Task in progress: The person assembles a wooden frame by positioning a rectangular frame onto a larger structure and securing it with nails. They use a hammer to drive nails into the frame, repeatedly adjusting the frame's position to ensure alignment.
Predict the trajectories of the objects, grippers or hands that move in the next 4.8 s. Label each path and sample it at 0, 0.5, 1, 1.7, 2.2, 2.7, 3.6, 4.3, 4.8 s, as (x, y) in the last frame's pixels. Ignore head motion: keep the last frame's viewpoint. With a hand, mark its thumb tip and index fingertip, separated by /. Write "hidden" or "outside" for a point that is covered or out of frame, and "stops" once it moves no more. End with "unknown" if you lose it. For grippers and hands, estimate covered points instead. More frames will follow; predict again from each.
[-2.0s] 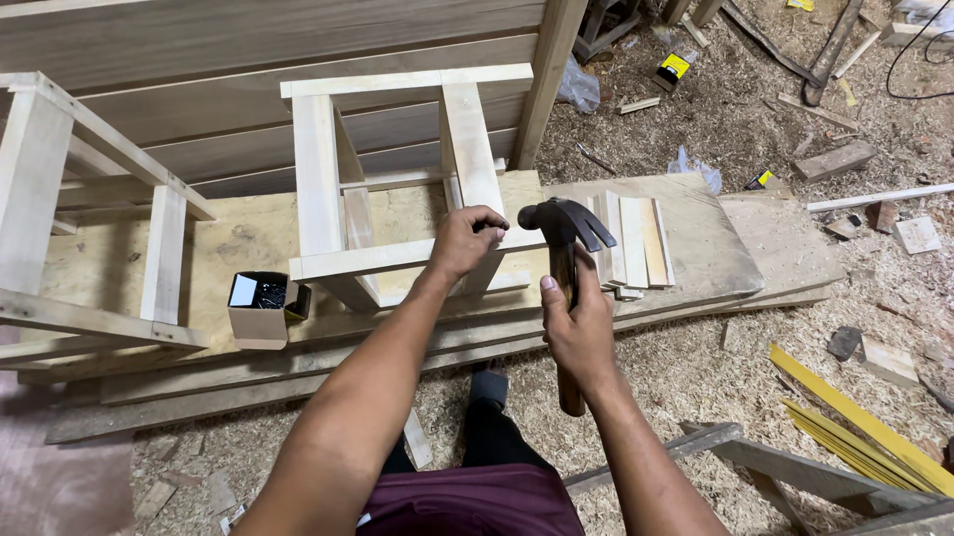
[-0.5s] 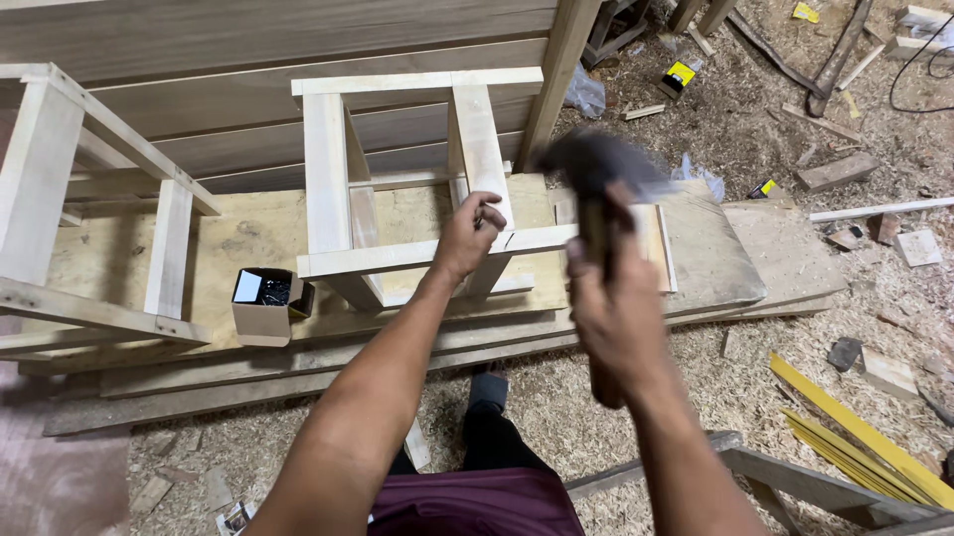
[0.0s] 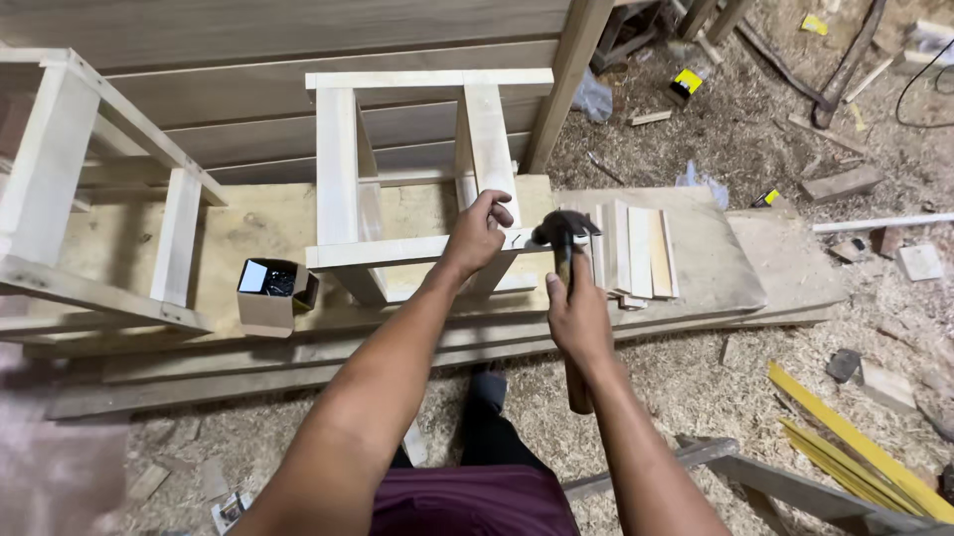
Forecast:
claw hammer with wooden handle: (566, 280) (560, 286) (561, 284) (618, 246) (587, 270) (755, 223) (735, 184) (594, 247) (569, 288)
left hand: (499, 231)/(508, 201) (512, 264)/(504, 192) (512, 267)/(501, 194) (519, 265)/(500, 192) (520, 265)/(505, 192) (516, 265)/(504, 194) (518, 264)/(504, 194) stops
right hand: (551, 275)/(566, 250) (543, 286)/(554, 270) (546, 285)/(563, 260) (594, 258)/(611, 224) (569, 268)/(581, 242) (702, 250)/(770, 200) (683, 220)/(726, 185) (579, 238)/(583, 224) (551, 283)/(562, 281)

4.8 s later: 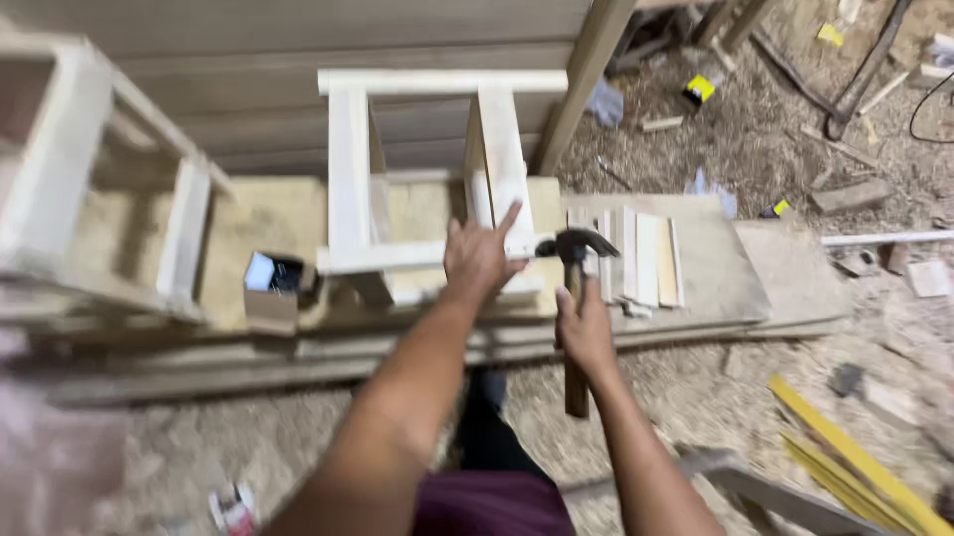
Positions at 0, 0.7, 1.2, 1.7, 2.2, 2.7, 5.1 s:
claw hammer with wooden handle: (575, 295) (630, 234) (558, 272) (799, 228) (591, 259) (603, 271) (564, 288)
left hand: (528, 262)/(519, 191) (506, 268)/(510, 197) (500, 271)/(511, 196) (506, 270)/(507, 195) (505, 272)/(504, 195) (492, 265)/(501, 191) (513, 269)/(506, 187)
right hand: (557, 289)/(569, 287) (600, 251)/(604, 256) (543, 269)/(556, 254) (704, 262)/(735, 247) (572, 267)/(576, 259) (548, 259)/(566, 237) (566, 302)/(585, 287)

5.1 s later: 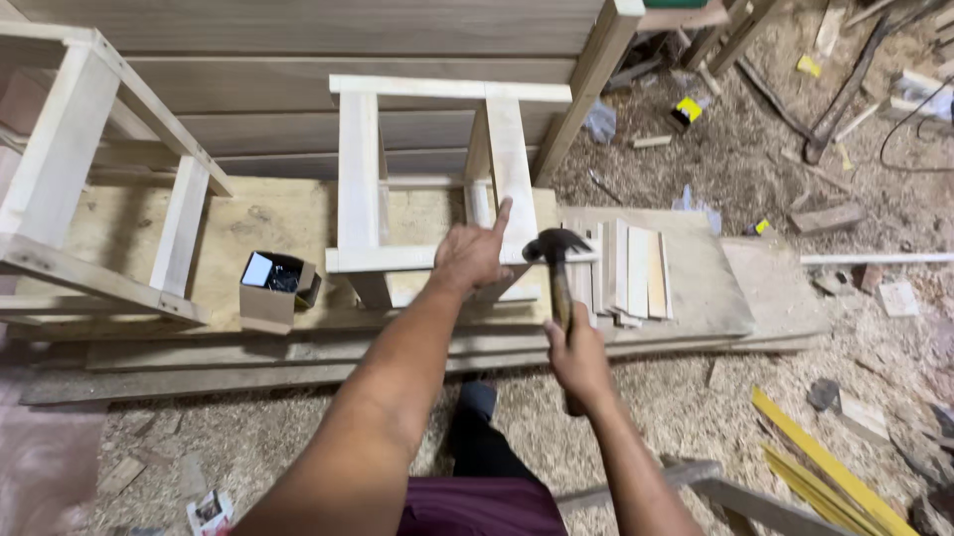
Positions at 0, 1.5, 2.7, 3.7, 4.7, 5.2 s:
claw hammer with wooden handle: (560, 295) (568, 287) (454, 284) (399, 268) (411, 258) (403, 275)
left hand: (509, 277)/(504, 197) (515, 244)/(490, 175) (366, 229)/(371, 220) (373, 241)/(379, 237) (356, 233)/(350, 220) (360, 230)/(357, 232)
right hand: (562, 308)/(580, 294) (553, 317)/(572, 309) (448, 314)/(463, 307) (400, 306)/(414, 283) (406, 297)/(425, 256) (418, 309)/(431, 279)

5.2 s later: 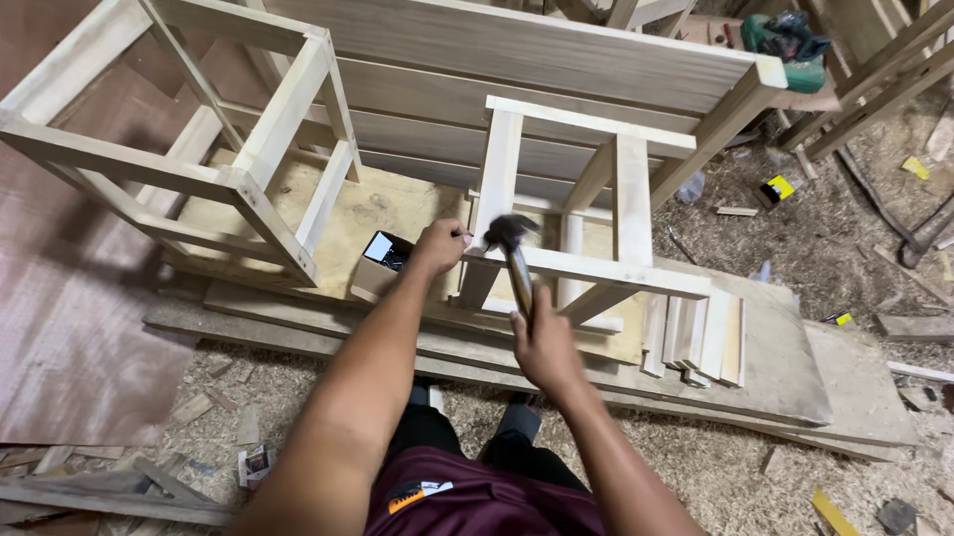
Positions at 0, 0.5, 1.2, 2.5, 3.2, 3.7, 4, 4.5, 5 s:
claw hammer with wooden handle: (519, 278) (536, 292) (536, 292) (540, 286) (475, 333) (462, 308) (472, 325) (522, 330) (509, 337)
left hand: (475, 233)/(470, 234) (483, 276)/(474, 234) (485, 264)/(480, 254) (480, 257)/(470, 257) (486, 235)/(476, 238) (488, 238)/(478, 243) (482, 239)/(473, 231) (471, 266)/(467, 241) (469, 259)/(465, 239)
right hand: (527, 312)/(542, 288) (529, 321)/(546, 295) (529, 320)/(544, 301) (534, 314)/(549, 293) (505, 368)/(492, 335) (484, 336)/(475, 308) (489, 360)/(487, 328) (529, 363)/(537, 339) (524, 371)/(524, 337)

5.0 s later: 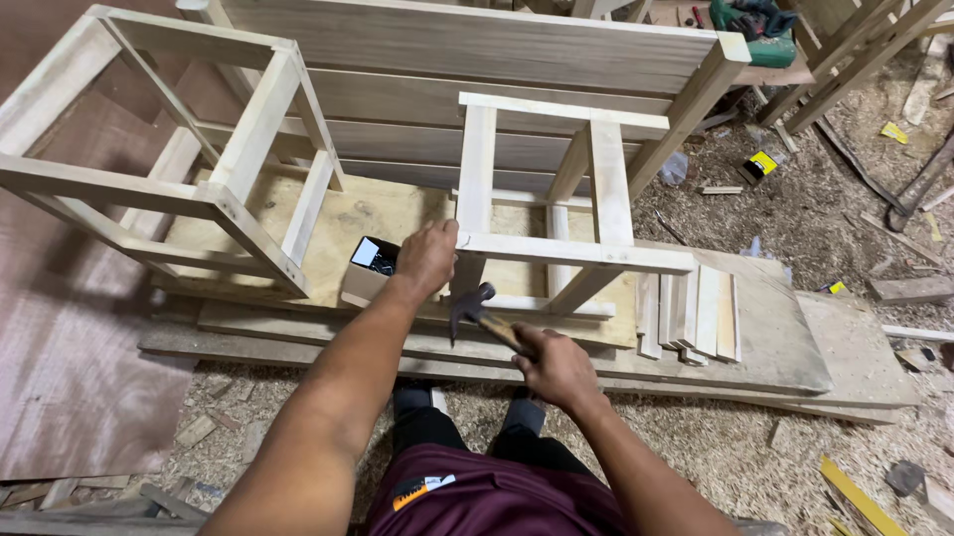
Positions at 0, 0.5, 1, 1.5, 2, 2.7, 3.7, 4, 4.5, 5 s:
claw hammer with wooden handle: (499, 329) (467, 312) (468, 310) (458, 307) (462, 314) (504, 302) (501, 218) stops
left hand: (454, 256)/(449, 236) (457, 261)/(451, 238) (457, 260)/(451, 238) (457, 260)/(451, 236) (456, 259)/(453, 235) (462, 258)/(453, 226) (471, 256)/(460, 262) (468, 257)/(460, 261) (468, 258)/(464, 252) (468, 257)/(455, 238)
right hand: (516, 361)/(514, 327) (491, 337)/(482, 309) (493, 337)/(482, 306) (486, 332)/(472, 301) (481, 342)/(477, 312) (513, 333)/(519, 312) (500, 250)/(518, 239) stops

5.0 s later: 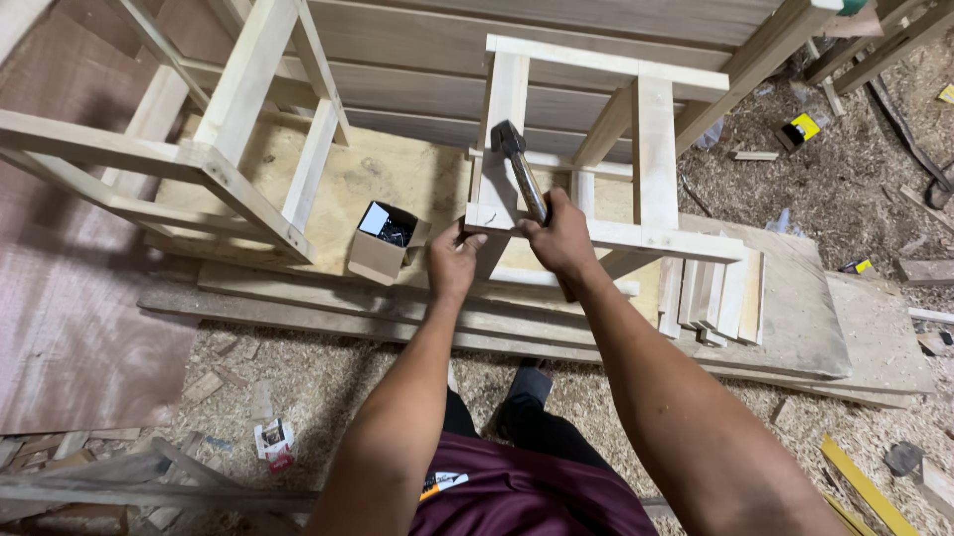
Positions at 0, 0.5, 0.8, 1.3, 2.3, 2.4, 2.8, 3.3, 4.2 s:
claw hammer with wooden handle: (528, 185) (530, 182) (540, 223) (726, 175) (551, 246) (552, 248) (546, 250) (555, 243) (588, 224)
left hand: (487, 227)/(474, 205) (466, 241)/(463, 206) (467, 235)/(464, 204) (470, 233)/(465, 207) (478, 230)/(479, 205) (482, 230)/(483, 213) (482, 232)/(485, 224) (487, 234)/(485, 228) (491, 232)/(486, 223)
right hand: (521, 222)/(543, 211) (523, 217)/(545, 210) (532, 255)/(544, 253) (591, 250)/(604, 219) (541, 276)/(554, 266) (541, 277)/(555, 266) (538, 279)/(552, 270) (544, 279)/(556, 272) (572, 272)/(580, 261)

